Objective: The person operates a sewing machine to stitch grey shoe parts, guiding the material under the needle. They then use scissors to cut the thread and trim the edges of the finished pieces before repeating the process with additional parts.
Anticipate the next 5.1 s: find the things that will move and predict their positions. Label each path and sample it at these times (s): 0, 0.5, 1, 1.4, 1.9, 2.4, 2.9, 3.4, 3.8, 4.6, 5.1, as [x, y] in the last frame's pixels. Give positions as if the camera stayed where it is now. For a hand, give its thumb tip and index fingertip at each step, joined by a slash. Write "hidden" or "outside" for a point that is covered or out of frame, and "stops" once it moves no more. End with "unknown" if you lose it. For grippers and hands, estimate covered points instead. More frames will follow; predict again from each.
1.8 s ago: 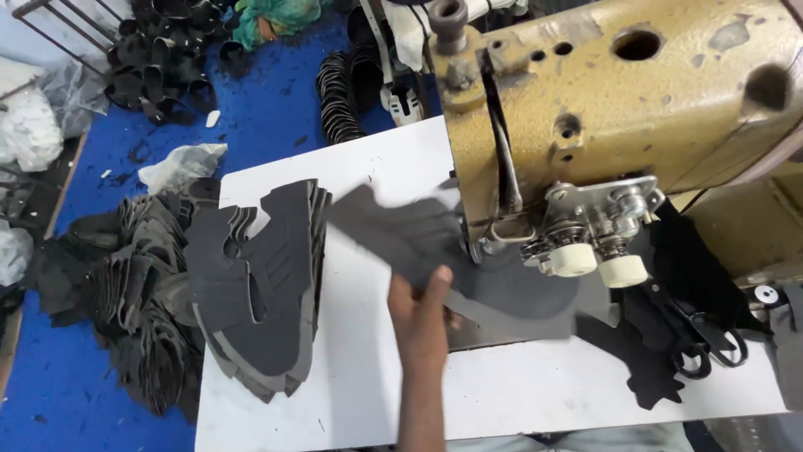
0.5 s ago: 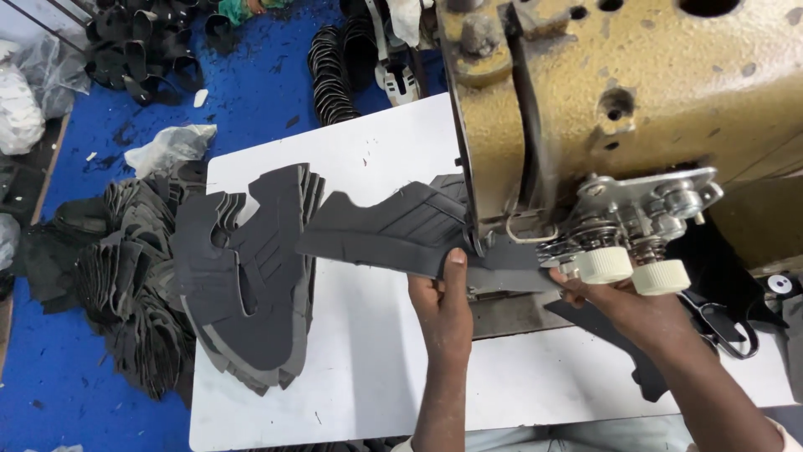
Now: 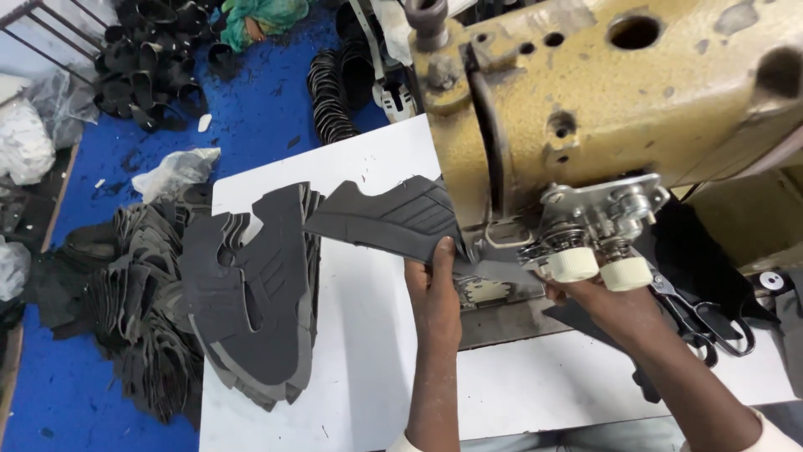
grey shoe upper: [429, 230] [447, 249] stops
grey shoe upper: [253, 295] [253, 295] [272, 285] [453, 424] [498, 413] [517, 401] [508, 370] [510, 367] [512, 366] [507, 388] [507, 388]
dark grey overlay strip: [583, 324] [613, 334] [586, 361] [551, 359] [596, 403] [596, 403] [573, 378] [644, 349] [415, 412] [417, 448] [428, 412]
left hand: [444, 243]/[445, 230] [352, 316]/[309, 290] [312, 353]/[240, 325] outside outside/[410, 427] [488, 424]/[466, 395] [463, 401]/[464, 380] [468, 402]/[478, 402] [449, 413]/[480, 410] [482, 430]/[485, 415] [479, 428]/[480, 436]
right hand: [549, 275]/[552, 271] [622, 366]/[625, 326] [601, 376]/[597, 336] [597, 423]/[596, 365] [582, 439]/[604, 375] [601, 396]/[603, 353] [615, 432]/[597, 386] [731, 401]/[706, 374] [514, 427]/[492, 391] [513, 442]/[494, 397] [560, 411]/[552, 402]

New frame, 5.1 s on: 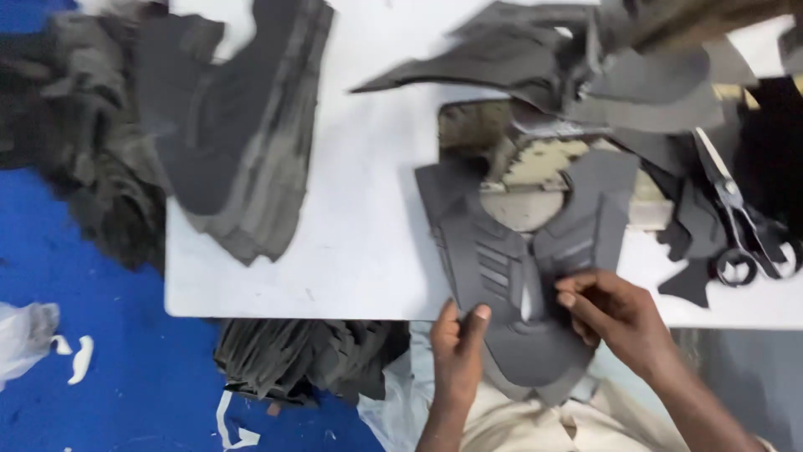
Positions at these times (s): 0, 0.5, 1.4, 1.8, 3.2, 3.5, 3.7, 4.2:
grey shoe upper: [529, 270] [534, 256] [530, 261] [540, 261] [543, 261] [544, 260] [539, 269] [551, 282]
dark grey overlay strip: [470, 276] [486, 253] [479, 264] [477, 268] [480, 290] [483, 289] [482, 295] [520, 309]
left hand: [486, 307]/[482, 315] [493, 298]/[490, 299] [513, 306]/[492, 287] [513, 306]/[491, 286] [471, 255]/[462, 248] [469, 256]/[466, 250] [468, 264]/[467, 263] [505, 287]/[478, 247]
right hand: [570, 299]/[561, 290] [533, 303]/[533, 252] [609, 269]/[595, 252] [531, 307]/[532, 272] [530, 313]/[542, 280] [533, 315]/[543, 282] [555, 307]/[558, 280] [567, 301]/[585, 274]

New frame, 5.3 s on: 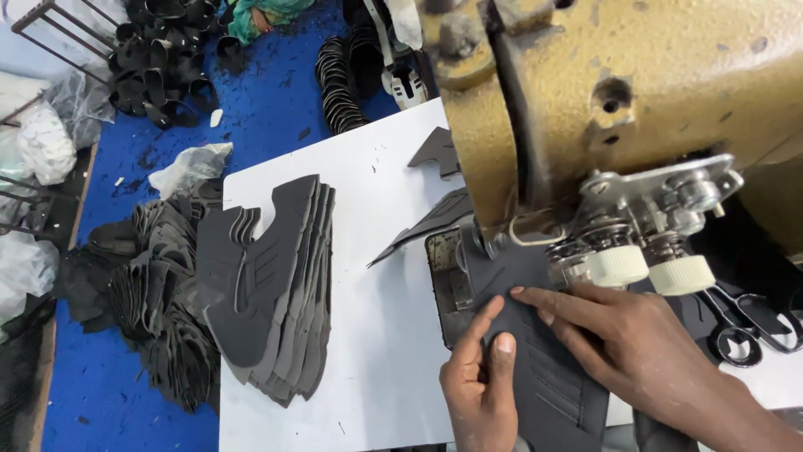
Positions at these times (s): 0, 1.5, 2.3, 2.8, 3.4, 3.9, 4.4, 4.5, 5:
grey shoe upper: [437, 216] [437, 216] [437, 216] [396, 161] [313, 145] [308, 89] hidden hidden hidden
grey shoe upper: [552, 352] [574, 319] [572, 310] [569, 329] stops
dark grey overlay strip: [517, 345] [509, 308] [508, 295] [519, 327] stops
black-handled scissors: [734, 320] [734, 320] [711, 289] [724, 278] [555, 296] [582, 280] [740, 277] [762, 276] [715, 403]
left hand: [506, 335]/[499, 305] [478, 256]/[455, 232] [461, 243]/[463, 229] [403, 155]/[428, 147] [395, 141]/[398, 118] [355, 88]/[380, 97] [223, 318]/[254, 216] [212, 347]/[228, 242] [459, 347]/[417, 308]
right hand: [553, 329]/[520, 290] [565, 266]/[561, 240] [697, 308]/[696, 256] [778, 314]/[765, 267] [585, 264]/[623, 230] [644, 248]/[667, 222] unknown

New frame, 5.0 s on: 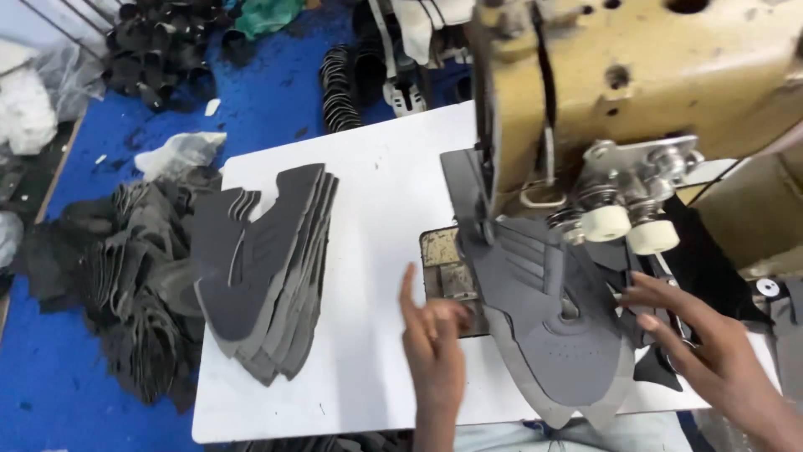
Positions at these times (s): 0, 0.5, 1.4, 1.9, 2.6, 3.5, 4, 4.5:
grey shoe upper: [550, 295] [532, 303] [526, 296] [518, 284] [507, 283] [482, 287] [474, 282] [474, 278]
dark grey overlay strip: [499, 286] [488, 289] [487, 288] [485, 277] [485, 267] hidden hidden hidden
left hand: [444, 298]/[408, 267] [497, 293]/[438, 256] [468, 287]/[448, 257] [464, 268]/[437, 241] [463, 238]/[446, 221] [463, 247]/[458, 220] [462, 236]/[456, 215] [463, 229]/[457, 206]
right hand: [648, 324]/[646, 276] [557, 297]/[555, 261] [537, 312]/[528, 297] [532, 296]/[523, 282] [521, 288]/[516, 273] [529, 326]/[497, 276] [529, 308]/[505, 251] [534, 306]/[501, 246]

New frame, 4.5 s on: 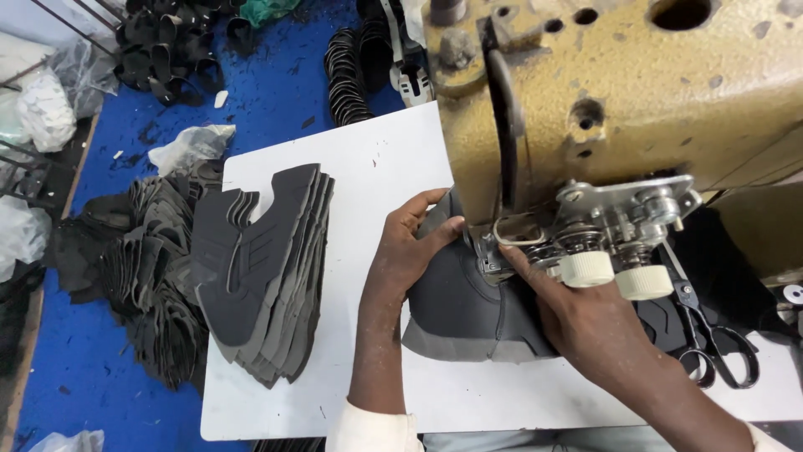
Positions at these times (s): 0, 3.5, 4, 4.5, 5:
grey shoe upper: [477, 276] [536, 261] [552, 282] [518, 281] [482, 281]
left hand: [463, 221]/[457, 193] [481, 253]/[465, 238] [488, 265]/[475, 251] [492, 281]/[492, 285] [493, 284]/[501, 277]

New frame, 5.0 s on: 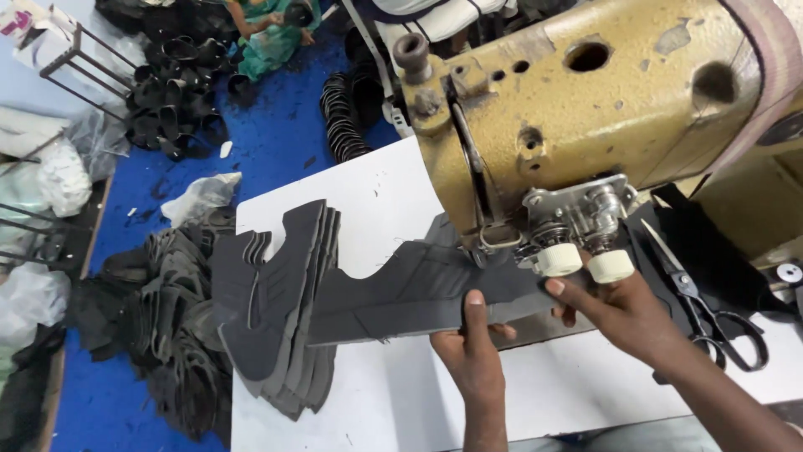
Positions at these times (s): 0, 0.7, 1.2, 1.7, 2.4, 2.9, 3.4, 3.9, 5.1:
grey shoe upper: [445, 289] [432, 254] [422, 230] [413, 240] [384, 277] stops
grey shoe upper: [263, 299] [263, 299] [263, 299] [263, 299] [245, 310] [375, 363] [451, 394] [483, 411] [485, 393]
dark grey overlay strip: hidden hidden hidden hidden hidden [573, 245] [561, 254] [674, 306] [437, 415]
left hand: [474, 295]/[483, 289] [456, 269]/[467, 283] [444, 244]/[445, 231] [445, 240]/[451, 240] [286, 331]/[221, 310] unknown
right hand: [555, 288]/[552, 276] [543, 281]/[542, 274] [531, 279]/[534, 278] [533, 264]/[535, 282] [600, 373]/[600, 355] [580, 369]/[569, 347] [579, 290]/[564, 255] [632, 330]/[635, 330] [465, 448]/[455, 419]

